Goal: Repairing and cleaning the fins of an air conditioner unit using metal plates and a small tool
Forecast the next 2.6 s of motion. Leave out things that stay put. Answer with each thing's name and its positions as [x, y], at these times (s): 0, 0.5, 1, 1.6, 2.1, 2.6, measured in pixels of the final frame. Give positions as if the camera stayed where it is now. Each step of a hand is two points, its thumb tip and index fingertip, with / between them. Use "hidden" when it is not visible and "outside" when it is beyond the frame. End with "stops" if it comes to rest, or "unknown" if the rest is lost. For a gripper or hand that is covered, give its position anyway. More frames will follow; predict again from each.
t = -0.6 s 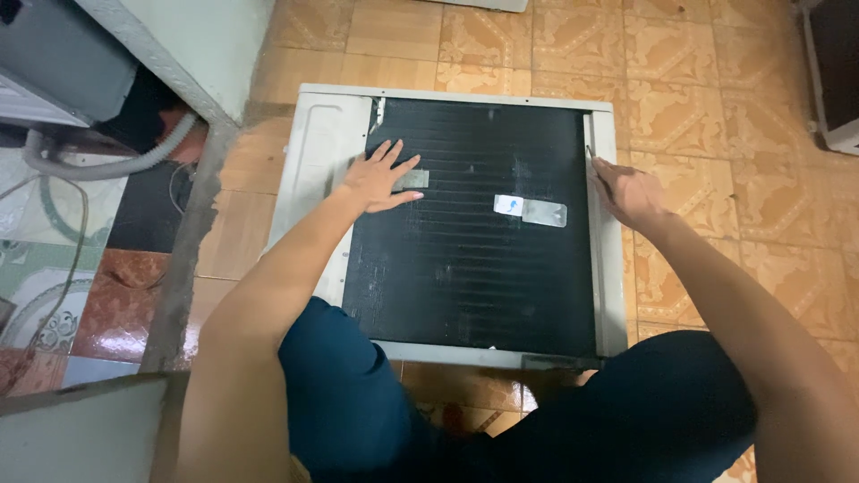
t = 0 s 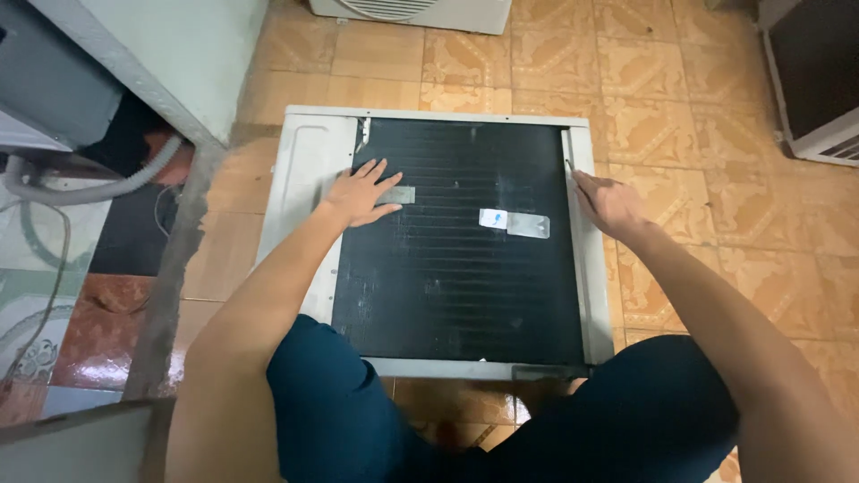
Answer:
small gray rectangular metal plate: [399, 195] [399, 195] [400, 190] [392, 178] [402, 191] [367, 161]
left hand: [398, 205]/[398, 176] [394, 203]/[401, 179] [393, 197]/[397, 180] [387, 195]/[401, 169] [390, 207]/[413, 177] [357, 183]/[373, 158]

